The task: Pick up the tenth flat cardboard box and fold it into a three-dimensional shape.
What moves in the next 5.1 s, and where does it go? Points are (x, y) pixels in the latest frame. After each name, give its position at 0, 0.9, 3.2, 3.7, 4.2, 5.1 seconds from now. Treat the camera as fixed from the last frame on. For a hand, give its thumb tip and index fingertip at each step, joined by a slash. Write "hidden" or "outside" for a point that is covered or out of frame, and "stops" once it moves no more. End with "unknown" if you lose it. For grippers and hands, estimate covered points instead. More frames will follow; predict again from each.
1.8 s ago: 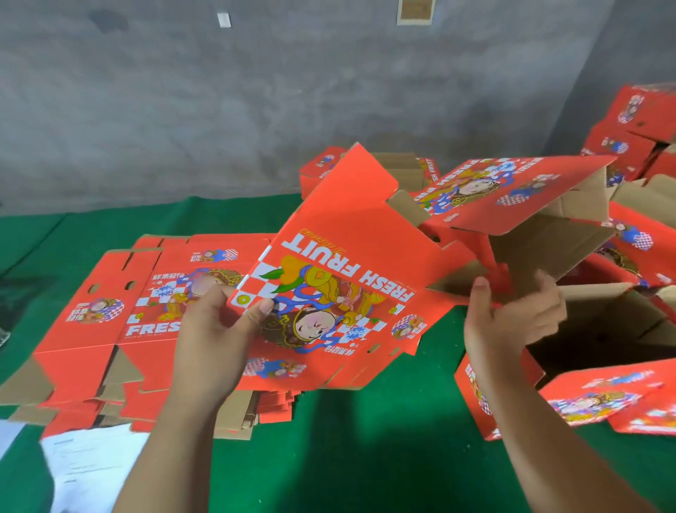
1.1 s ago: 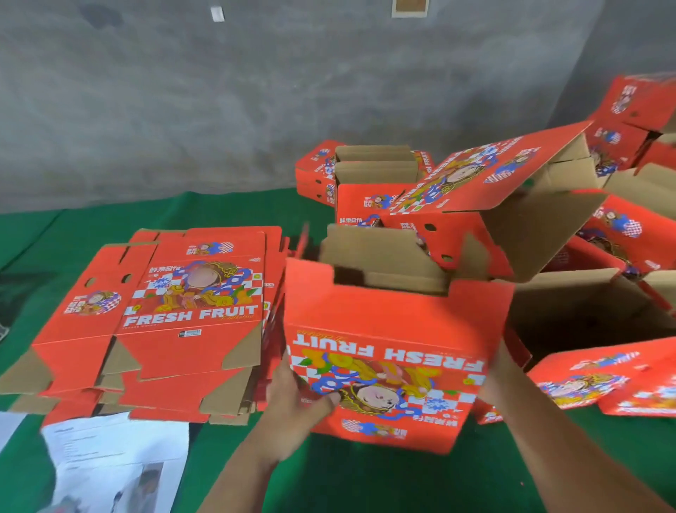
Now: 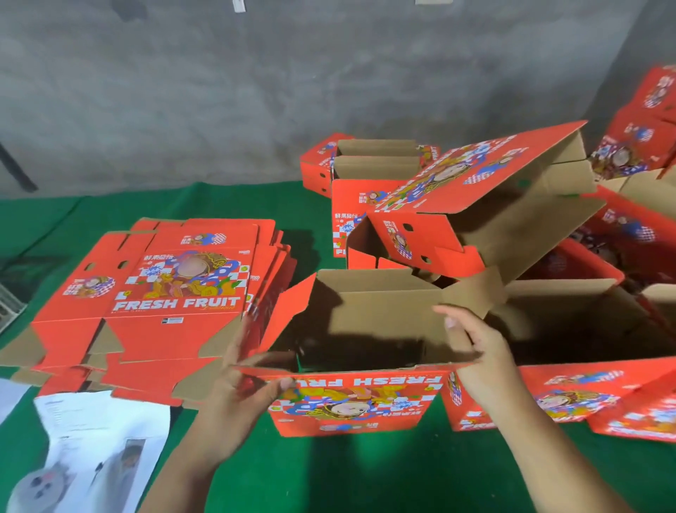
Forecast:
red Fresh Fruit cardboard box: (359, 354) (355, 355) (339, 304) (326, 296) (276, 247) (285, 235)
red Fresh Fruit cardboard box: (486, 206) (486, 206) (486, 206) (486, 206) (486, 206) (453, 135)
left hand: (294, 381)/(292, 353) (258, 347)/(269, 333) (229, 299)/(221, 282) unknown
right hand: (447, 321)/(431, 309) (444, 347)/(457, 282) unknown

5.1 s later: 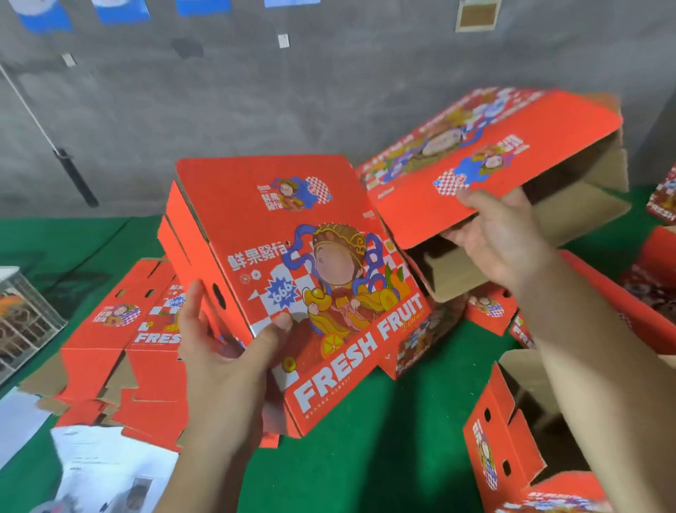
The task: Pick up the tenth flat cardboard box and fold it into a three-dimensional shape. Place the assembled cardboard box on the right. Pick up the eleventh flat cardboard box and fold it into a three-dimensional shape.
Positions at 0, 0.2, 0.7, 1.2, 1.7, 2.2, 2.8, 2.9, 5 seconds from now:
red Fresh Fruit cardboard box: (301, 286) (320, 277) (346, 261) (474, 195) (478, 223) stops
red Fresh Fruit cardboard box: (491, 185) (465, 152) (425, 150) stops
red Fresh Fruit cardboard box: (132, 333) (132, 333) (132, 333) (132, 333) (132, 333) (132, 333) (174, 373) (190, 384) (325, 457)
left hand: (283, 324)/(204, 278) (309, 303)/(229, 263) (305, 276)/(264, 266) (390, 238)/(372, 222) (357, 329)/(354, 307) (266, 376)/(261, 349) (279, 429)/(288, 408) (293, 439)/(309, 424) (218, 386)/(258, 388)
right hand: (454, 197)/(461, 165) (449, 167)/(472, 163) (440, 259)/(432, 262) (542, 209)/(567, 207) (504, 299)/(557, 290) (345, 357)/(356, 322) (287, 367)/(305, 346) (295, 355)/(307, 341) (451, 388)/(417, 390)

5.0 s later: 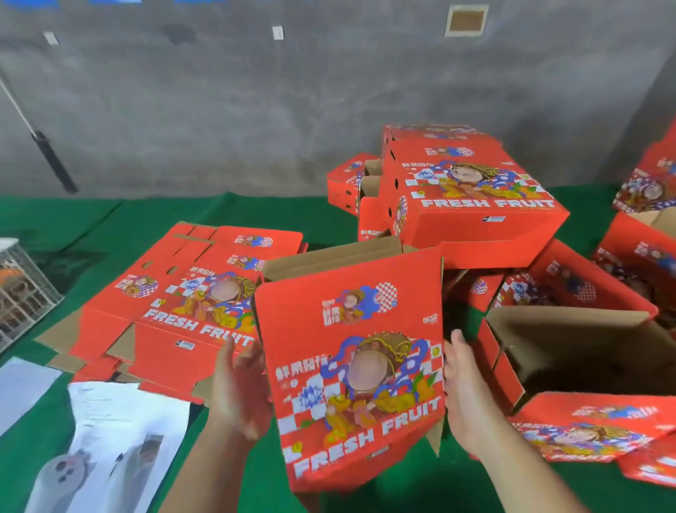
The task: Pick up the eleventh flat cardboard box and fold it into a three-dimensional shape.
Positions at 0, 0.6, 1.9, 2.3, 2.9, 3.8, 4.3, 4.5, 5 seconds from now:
red Fresh Fruit cardboard box: (354, 365) (338, 351) (310, 311) (315, 306) (327, 300) (312, 292) (338, 280) (350, 342) (379, 378)
left hand: (242, 333)/(277, 337) (269, 398)/(275, 391) (211, 366)/(222, 367) (222, 385)/(224, 341) (284, 396)/(257, 351) (193, 292)/(211, 302) (176, 270)/(191, 271) (221, 289)/(231, 289) (267, 324)/(266, 311)
right hand: (448, 332)/(418, 338) (410, 374)/(417, 340) (419, 312)/(396, 302) (369, 385)/(385, 305) (407, 350)/(402, 329) (422, 290)/(416, 294) (503, 256)/(479, 259) (477, 290)/(463, 300) (481, 332)/(530, 296)

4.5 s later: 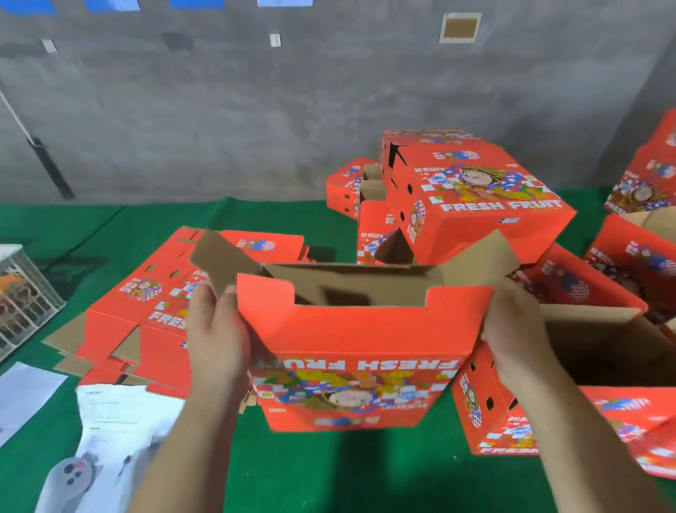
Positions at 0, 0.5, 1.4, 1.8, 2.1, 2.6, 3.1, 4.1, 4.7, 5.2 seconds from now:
red Fresh Fruit cardboard box: (357, 338) (384, 374) (376, 361) (370, 353) (376, 347) (374, 341) (376, 346) (384, 380) (375, 360) (431, 248)
left hand: (232, 290)/(242, 290) (274, 324)/(273, 311) (290, 326)/(274, 288) (283, 330)/(292, 306) (296, 335)/(307, 304) (353, 323)/(336, 278) (325, 292)/(329, 276) (282, 326)/(327, 338) (292, 360)/(279, 343) (361, 279)/(338, 245)
right hand: (476, 288)/(463, 298) (480, 329)/(527, 294) (380, 347)/(391, 318) (379, 334)/(396, 285) (380, 330)/(402, 276) (393, 335)/(387, 300) (433, 342)/(434, 309) (440, 321)/(436, 322) (450, 362)/(449, 333) (534, 330)/(541, 278)

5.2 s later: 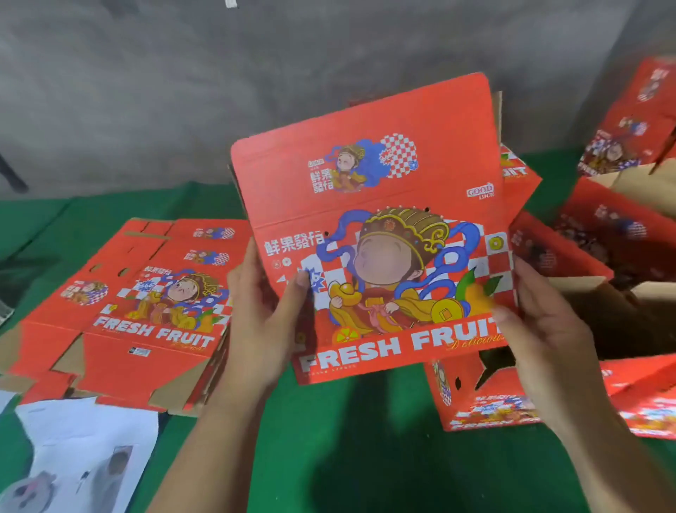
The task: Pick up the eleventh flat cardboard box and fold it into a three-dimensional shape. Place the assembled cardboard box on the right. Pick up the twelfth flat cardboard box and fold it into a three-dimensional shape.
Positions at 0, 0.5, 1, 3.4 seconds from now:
red Fresh Fruit cardboard box: (375, 233) (543, 204) (538, 204) (538, 204)
red Fresh Fruit cardboard box: (137, 317) (137, 317) (137, 317) (311, 349)
left hand: (301, 273)/(274, 235) (485, 255)/(481, 195) (371, 272)/(380, 265) (214, 320)/(259, 319)
right hand: (493, 313)/(498, 258) (519, 229)/(566, 206) (361, 315)/(357, 253) (362, 340)/(394, 306)

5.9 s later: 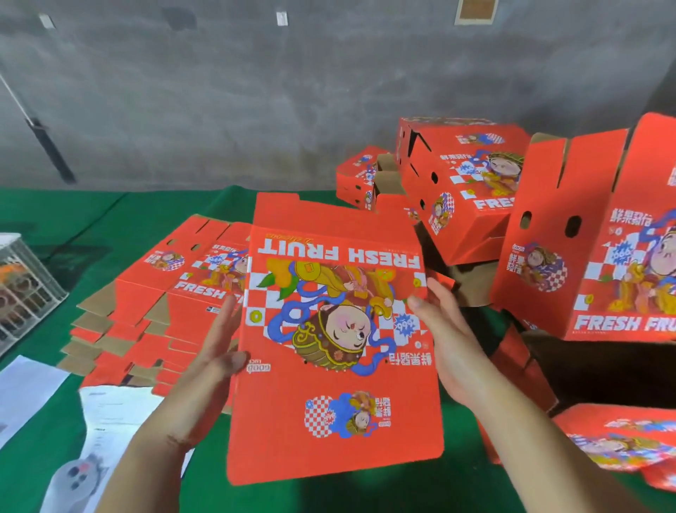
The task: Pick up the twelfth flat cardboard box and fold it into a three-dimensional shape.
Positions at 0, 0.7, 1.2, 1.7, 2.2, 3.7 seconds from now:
red Fresh Fruit cardboard box: (336, 336) (380, 341) (383, 358) (386, 341) (381, 339) (390, 347)
left hand: (259, 352)/(244, 295) (310, 357)/(299, 342) (285, 348)/(304, 334) (321, 352)/(300, 319) (322, 377)/(308, 318) (321, 332)/(330, 304)
right hand: (406, 302)/(417, 277) (443, 335)/(473, 302) (443, 358)/(464, 323) (439, 370)/(469, 337) (447, 378)/(467, 329) (467, 359)/(473, 301)

